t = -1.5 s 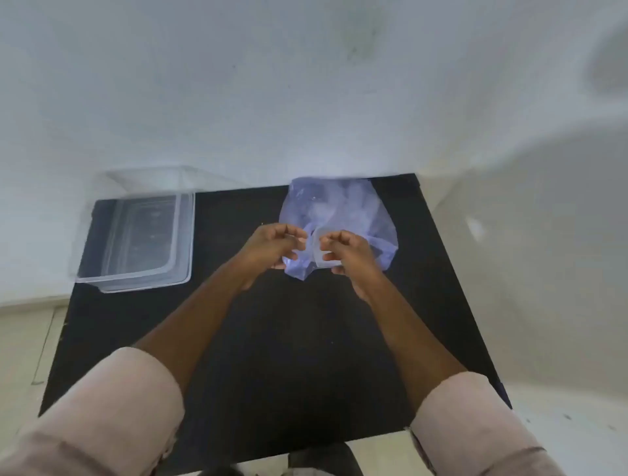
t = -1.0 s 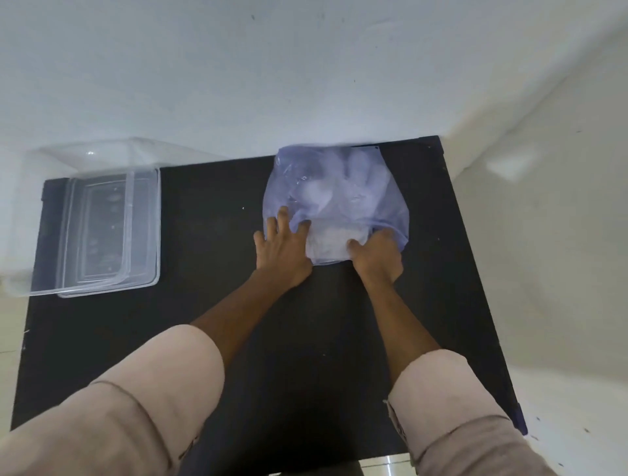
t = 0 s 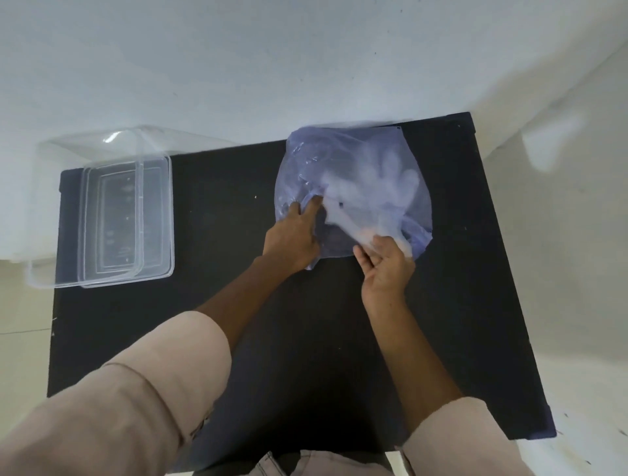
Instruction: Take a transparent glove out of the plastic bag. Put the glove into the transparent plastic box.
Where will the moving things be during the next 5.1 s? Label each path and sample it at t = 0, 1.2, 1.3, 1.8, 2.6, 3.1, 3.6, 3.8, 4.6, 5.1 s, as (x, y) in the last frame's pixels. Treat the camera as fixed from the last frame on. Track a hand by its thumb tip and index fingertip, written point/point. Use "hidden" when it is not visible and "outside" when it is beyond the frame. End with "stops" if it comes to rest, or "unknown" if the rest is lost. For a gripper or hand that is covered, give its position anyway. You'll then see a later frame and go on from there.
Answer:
transparent plastic glove: (373, 204) (264, 348) (252, 352) (253, 345) (255, 345) (255, 342) (246, 342) stops
transparent plastic glove: hidden (257, 359) (243, 364) (243, 357) (245, 357) (229, 360) (221, 366) (226, 359) (220, 361) (227, 359)
left hand: (312, 240)/(320, 194) (193, 390)/(197, 388) (182, 387)/(186, 386) (166, 384)/(183, 392) (175, 393)/(186, 391) (169, 387)/(177, 387) (188, 425)/(199, 400) (194, 427)/(204, 395) (182, 426)/(196, 390) (197, 428)/(206, 388)
right hand: (373, 242)/(387, 229) (227, 420)/(240, 423) (217, 434)/(237, 451) (208, 407)/(221, 388) (188, 400)/(201, 395) (223, 375)/(224, 375) (199, 387)/(216, 392) (196, 395)/(208, 402) (191, 386)/(199, 385) (206, 390)/(214, 384)

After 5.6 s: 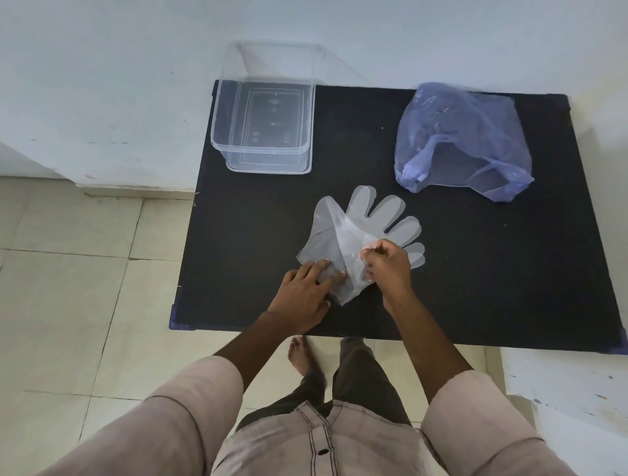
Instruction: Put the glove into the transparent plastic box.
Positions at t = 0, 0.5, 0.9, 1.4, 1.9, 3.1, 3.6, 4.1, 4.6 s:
transparent plastic glove: (361, 238) (380, 229) (415, 191) (420, 178) (449, 186) (447, 165) (418, 174) (324, 183) (279, 176)
transparent plastic glove: (341, 249) (344, 253) (359, 246) (360, 242) (351, 246) stops
left hand: (331, 299)/(342, 270) (333, 301)/(343, 271) (338, 307)/(346, 277) (333, 297)/(339, 273) (446, 131)/(438, 80) (447, 97)/(435, 103) (399, 119)/(389, 122) (297, 126)/(292, 129) (237, 103)/(250, 112)
right hand: (366, 252)/(365, 254) (401, 194)/(397, 196) (444, 144)/(439, 153) (447, 131)/(441, 140) (458, 117)/(448, 124) (476, 157)/(487, 131) (482, 120)/(473, 123) (376, 129)/(367, 128) (315, 107)/(302, 114)

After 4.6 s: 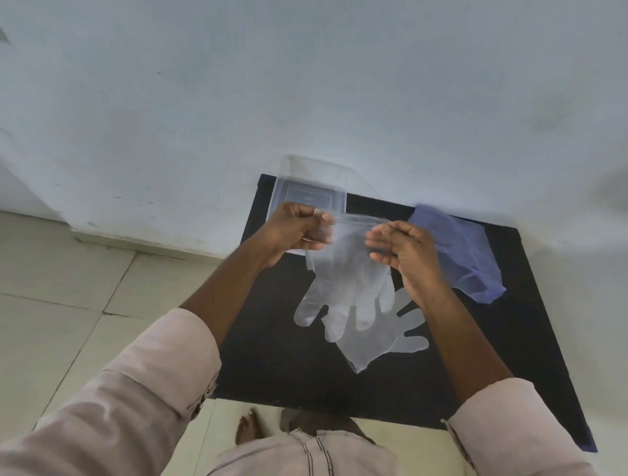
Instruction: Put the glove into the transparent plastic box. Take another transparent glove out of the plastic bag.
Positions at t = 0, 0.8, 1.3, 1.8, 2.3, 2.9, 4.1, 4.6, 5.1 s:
transparent plastic glove: (348, 268) (323, 182) (321, 133) (317, 181) (312, 201) (308, 212) stops
transparent plastic glove: (371, 334) (371, 334) (371, 334) (371, 334) (371, 334) (371, 334) (371, 334) (369, 323) (368, 319)
left hand: (330, 214)/(332, 220) (309, 133)/(313, 136) (307, 106)/(312, 107) (300, 187)/(301, 192) (299, 221)/(305, 208) (291, 234)/(293, 222) (372, 273)/(377, 273) (331, 310)/(336, 309) (315, 319)/(323, 304)
right hand: (382, 226)/(373, 229) (355, 143)/(348, 141) (352, 119)/(345, 123) (326, 190)/(321, 200) (316, 221)/(311, 213) (324, 239)/(317, 229) (390, 278)/(386, 276) (369, 355)/(377, 361) (367, 350)/(375, 351)

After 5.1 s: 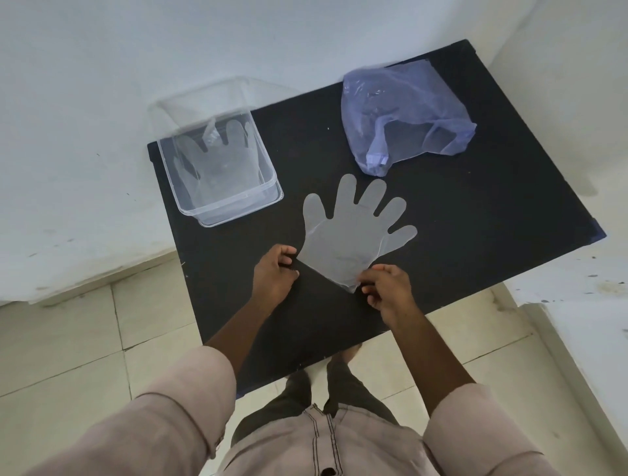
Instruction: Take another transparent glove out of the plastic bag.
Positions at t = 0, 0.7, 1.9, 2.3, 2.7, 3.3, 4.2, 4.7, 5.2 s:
transparent plastic glove: (349, 237) (349, 237) (350, 239) (354, 242) (357, 237) (363, 231) (361, 221) (305, 189) (229, 133)
left hand: (294, 275)/(295, 255) (295, 260)/(297, 247) (302, 281)/(303, 259) (308, 268)/(312, 266) (317, 255)/(318, 256) (323, 242)/(323, 240) (339, 194)/(345, 199) (246, 137)/(259, 146) (146, 70)/(159, 79)
right hand: (359, 276)/(368, 270) (354, 273)/(370, 264) (359, 279)/(358, 284) (367, 277)/(367, 283) (380, 283)/(393, 256) (391, 248)/(391, 246) (405, 201)/(401, 203) (334, 139)/(325, 142) (229, 49)/(221, 50)

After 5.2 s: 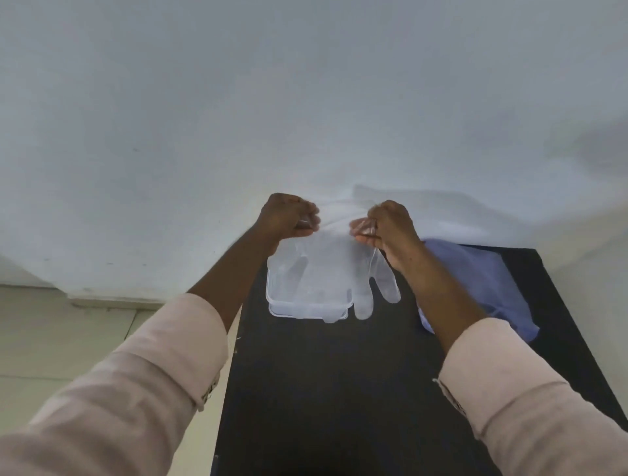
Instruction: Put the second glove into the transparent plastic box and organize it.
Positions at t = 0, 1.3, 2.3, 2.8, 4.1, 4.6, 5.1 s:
transparent plastic glove: (336, 257) (312, 258) (309, 271) stops
left hand: (312, 208)/(316, 215) (297, 260)/(297, 265) (290, 297)/(292, 293) (290, 300)/(303, 290) (299, 294)/(296, 292) stops
right hand: (373, 217)/(369, 218) (323, 256)/(322, 261) (327, 290)/(318, 285) (323, 295)/(310, 283) (316, 267)/(307, 258) (313, 272)/(307, 272) (313, 277)/(305, 280)

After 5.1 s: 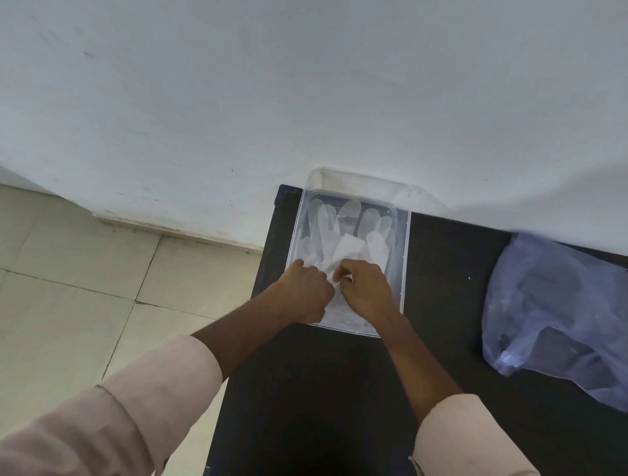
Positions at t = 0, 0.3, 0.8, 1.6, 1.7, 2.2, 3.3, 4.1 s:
right hand: (346, 276)/(336, 278) (347, 260)/(337, 253) (357, 236)/(346, 221) (352, 257)/(355, 237) (351, 260)/(357, 237) (344, 258)/(348, 237) (347, 255)/(355, 232) (342, 262)/(353, 246)

